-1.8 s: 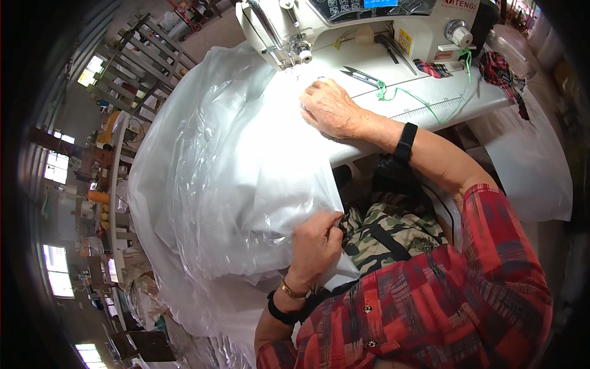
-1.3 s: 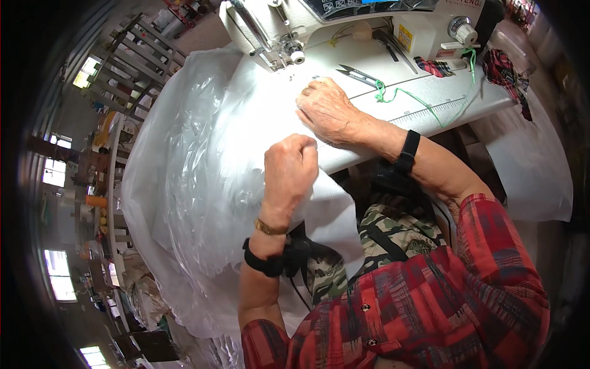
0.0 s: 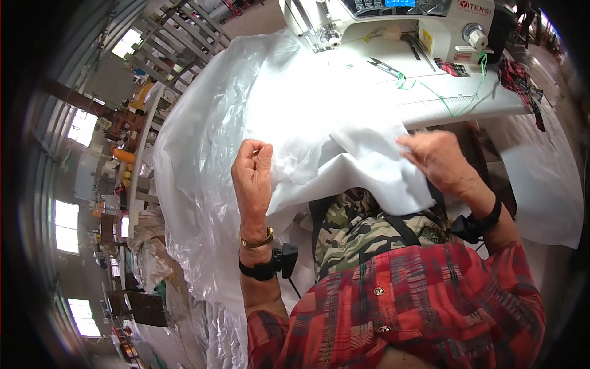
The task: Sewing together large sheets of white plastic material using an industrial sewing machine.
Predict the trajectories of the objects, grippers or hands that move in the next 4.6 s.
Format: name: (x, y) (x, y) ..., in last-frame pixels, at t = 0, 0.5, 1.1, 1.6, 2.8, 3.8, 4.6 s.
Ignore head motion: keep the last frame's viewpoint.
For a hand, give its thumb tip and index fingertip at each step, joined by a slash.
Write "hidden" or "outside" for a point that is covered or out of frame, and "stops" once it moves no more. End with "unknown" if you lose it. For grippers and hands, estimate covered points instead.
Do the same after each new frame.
large translucent plastic sheeting with white layer: (254, 148) (273, 147) (261, 152) (255, 158) (263, 175) (248, 177) (249, 163)
left hand: (269, 144)/(268, 154) (276, 153)/(272, 164) (314, 173)/(308, 162) (338, 211)/(334, 212) (363, 225)/(356, 233) (336, 247)/(333, 250) (330, 246)/(327, 226)
right hand: (407, 157)/(405, 147) (343, 204)/(334, 209) (365, 232)/(358, 232) (418, 171)/(423, 165) (367, 251)/(373, 246) (360, 169)/(353, 162) (331, 109)/(328, 104)

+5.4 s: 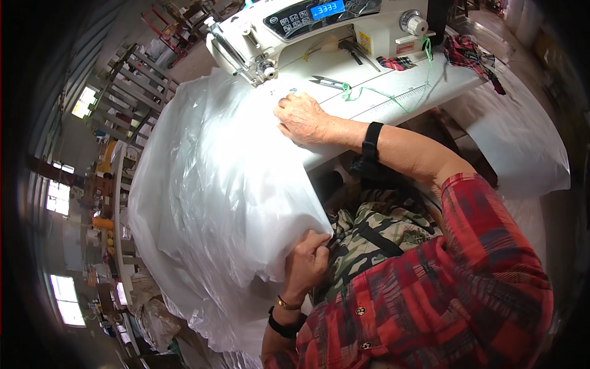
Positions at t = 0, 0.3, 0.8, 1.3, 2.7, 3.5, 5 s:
large translucent plastic sheeting with white layer: (221, 198) (213, 195) (207, 186) (212, 191) (192, 191) stops
left hand: (322, 245)/(328, 237) (308, 207)/(315, 204) (289, 136)/(290, 136) (330, 193)/(331, 170) (278, 156)/(274, 154) (265, 123)/(262, 117) (280, 121)/(277, 124)
right hand: (282, 126)/(284, 116) (283, 127)/(284, 118) (286, 122)/(286, 118) (284, 115)/(285, 113) (301, 139)/(296, 128) (293, 140)/(274, 127) (294, 149)/(283, 147)

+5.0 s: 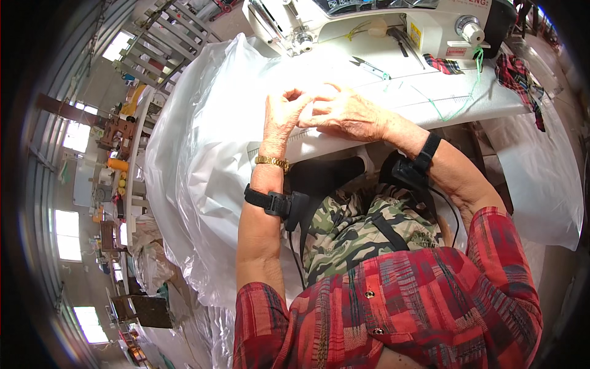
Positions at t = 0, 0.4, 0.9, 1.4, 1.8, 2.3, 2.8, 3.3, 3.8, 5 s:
left hand: (311, 95)/(307, 98) (308, 93)/(304, 94) (309, 95)/(306, 95) (312, 94)/(307, 98) (308, 100)/(303, 101) (322, 117)/(320, 116) (328, 124)/(324, 120) (332, 124)/(330, 114) (328, 130)/(329, 121) (302, 108)/(311, 95)
right hand: (319, 128)/(308, 124) (322, 125)/(317, 115) (325, 113)/(318, 102) (326, 114)/(312, 105) (326, 115)/(321, 107) (331, 112)/(334, 99) (331, 113)/(339, 108) (331, 114)/(336, 108) (335, 124)/(336, 117) (320, 109)/(317, 94)

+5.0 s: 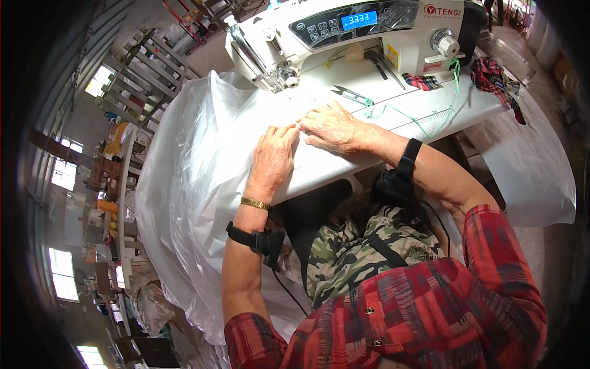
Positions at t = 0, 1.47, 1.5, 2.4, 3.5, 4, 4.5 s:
large translucent plastic sheeting with white layer: (198, 184) (192, 201) (192, 201) (182, 220) (257, 200) (247, 222) (255, 234)
thread snips with green string: (351, 95) (306, 124) (305, 122) (331, 106) hidden hidden (347, 108)
left hand: (290, 142)/(298, 128) (257, 136)/(253, 137) (257, 136)/(253, 138) (261, 130)/(259, 132) (190, 203)/(182, 205) (184, 304)/(180, 304) (254, 158)/(254, 139)
right hand: (308, 141)/(302, 126) (316, 123)/(323, 121) (313, 124)/(320, 121) (333, 131)/(329, 114) (455, 153)/(437, 144) (344, 155)/(334, 151) (318, 142)/(315, 135)

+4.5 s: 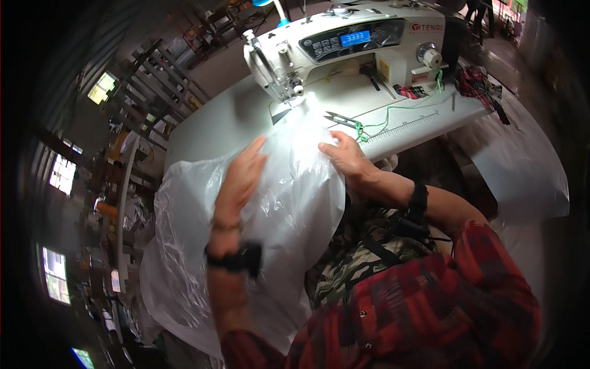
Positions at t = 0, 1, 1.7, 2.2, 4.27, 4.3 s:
large translucent plastic sheeting with white layer: (258, 231) (264, 205) (268, 200) (265, 203) stops
left hand: (261, 159)/(261, 142) (288, 140)/(274, 130) (284, 138)/(268, 127) (282, 137)/(267, 126) (276, 136)/(265, 127) (276, 137)/(265, 127)
right hand: (319, 145)/(316, 141) (295, 140)/(302, 125) (491, 182)/(500, 163) (493, 170)/(494, 168) (506, 164)/(508, 162) (506, 165)/(508, 164)

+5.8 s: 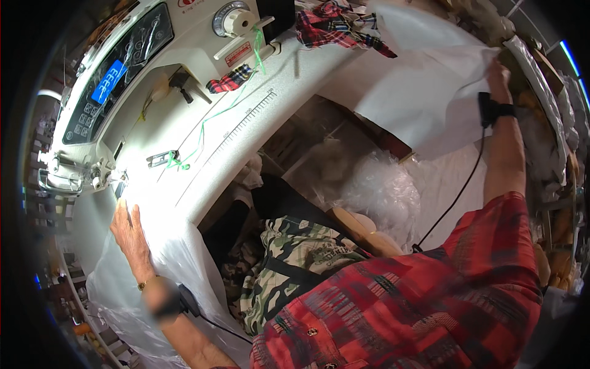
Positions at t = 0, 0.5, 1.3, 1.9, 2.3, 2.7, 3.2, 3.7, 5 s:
white woven plastic sheet: (429, 78) (424, 80) (384, 120) (403, 116) (384, 157) (361, 208) (329, 163) (299, 165) hidden
left hand: (135, 208)/(122, 199) (195, 232)/(172, 200) (367, 206)/(360, 187) (344, 208)/(336, 211) (145, 183)/(143, 180) (91, 239)/(89, 234) (158, 246)/(153, 219) (255, 240)/(274, 211) unknown
right hand: (484, 57)/(484, 62) (458, 112)/(453, 108) (393, 158)/(388, 157) (348, 230)/(356, 207) (494, 152)/(493, 157) (506, 214)/(504, 217) (451, 211)/(452, 212) (453, 208)/(455, 207) (403, 42)/(411, 19)

